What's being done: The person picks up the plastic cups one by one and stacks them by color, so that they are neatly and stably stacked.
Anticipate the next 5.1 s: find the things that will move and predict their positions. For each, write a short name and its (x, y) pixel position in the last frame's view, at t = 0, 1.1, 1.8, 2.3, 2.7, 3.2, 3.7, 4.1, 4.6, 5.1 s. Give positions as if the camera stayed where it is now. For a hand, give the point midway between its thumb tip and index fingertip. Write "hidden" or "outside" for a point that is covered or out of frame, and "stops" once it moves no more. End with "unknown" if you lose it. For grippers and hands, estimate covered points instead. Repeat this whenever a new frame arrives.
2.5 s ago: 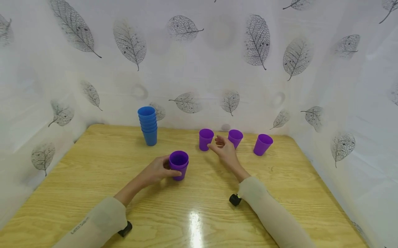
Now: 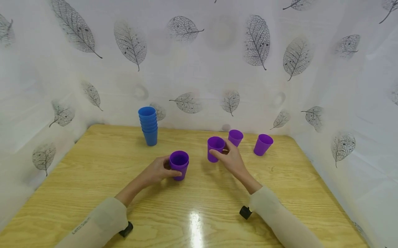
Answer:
purple plastic cup: (215, 148) (215, 159) (203, 152) (189, 147) (181, 145) (179, 148) (179, 159) stops
right hand: (212, 146) (212, 157) (200, 150) (186, 144) (177, 142) (175, 145) (183, 145) (193, 145) (205, 146) (217, 148)

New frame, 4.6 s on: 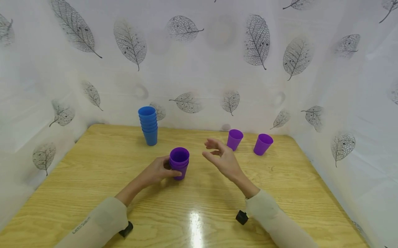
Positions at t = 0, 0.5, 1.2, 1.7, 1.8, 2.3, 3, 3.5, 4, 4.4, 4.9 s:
right hand: (205, 146) (216, 148) (229, 152) (239, 151) (241, 151) (248, 146) (247, 143) (242, 139) (235, 136) stops

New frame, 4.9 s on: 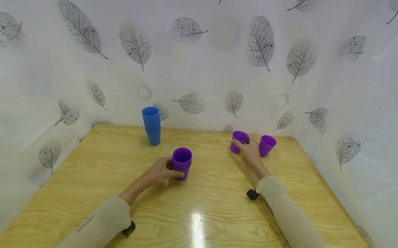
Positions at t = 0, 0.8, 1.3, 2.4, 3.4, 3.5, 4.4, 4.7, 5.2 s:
purple plastic cup: (239, 141) (242, 150) (240, 155) (222, 168) (189, 150) (187, 149) (185, 143) (186, 145) (185, 148)
right hand: (236, 138) (239, 147) (238, 153) (219, 166) (185, 147) (184, 145) (181, 139) (182, 141) (184, 142)

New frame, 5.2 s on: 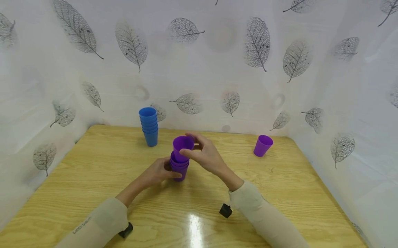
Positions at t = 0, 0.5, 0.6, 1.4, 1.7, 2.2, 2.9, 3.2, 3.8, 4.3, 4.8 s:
purple plastic cup: (183, 148) (179, 156) stops
right hand: (182, 143) (193, 145) (194, 146) (210, 153) (217, 156) (231, 160) (253, 160) (260, 159) (273, 155) (272, 149) (266, 144)

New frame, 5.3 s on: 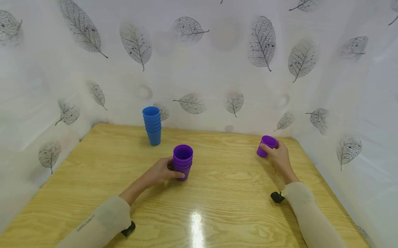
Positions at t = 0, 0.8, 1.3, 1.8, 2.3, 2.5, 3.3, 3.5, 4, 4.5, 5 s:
purple plastic cup: (267, 145) (264, 147) (258, 151) (248, 156) (238, 161) (232, 162) (212, 158) (206, 155) (191, 145) (185, 139) (185, 142)
right hand: (265, 141) (262, 143) (256, 147) (245, 152) (234, 158) (228, 159) (207, 154) (201, 151) (186, 141) (180, 134) (181, 138)

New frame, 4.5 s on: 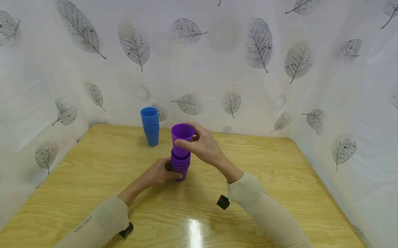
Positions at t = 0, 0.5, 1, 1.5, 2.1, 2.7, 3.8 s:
short stack of purple plastic cups: (181, 170) (181, 171) (180, 171) (180, 170) (187, 166) (189, 158) (189, 140)
purple plastic cup: (181, 163) (181, 164) (180, 164) (180, 163) (188, 159) (190, 150) (190, 132)
purple plastic cup: (180, 160) (180, 160) (180, 160) (180, 160) (188, 156) (190, 146) (190, 129)
purple plastic cup: (182, 139) (183, 142) (183, 145) (181, 152) (188, 148) (191, 140) (191, 124)
left hand: (182, 169) (182, 168) (182, 168) (182, 169) (189, 164) (190, 158) (190, 144)
right hand: (178, 134) (179, 139) (181, 140) (198, 146) (221, 153) (239, 153) (245, 153)

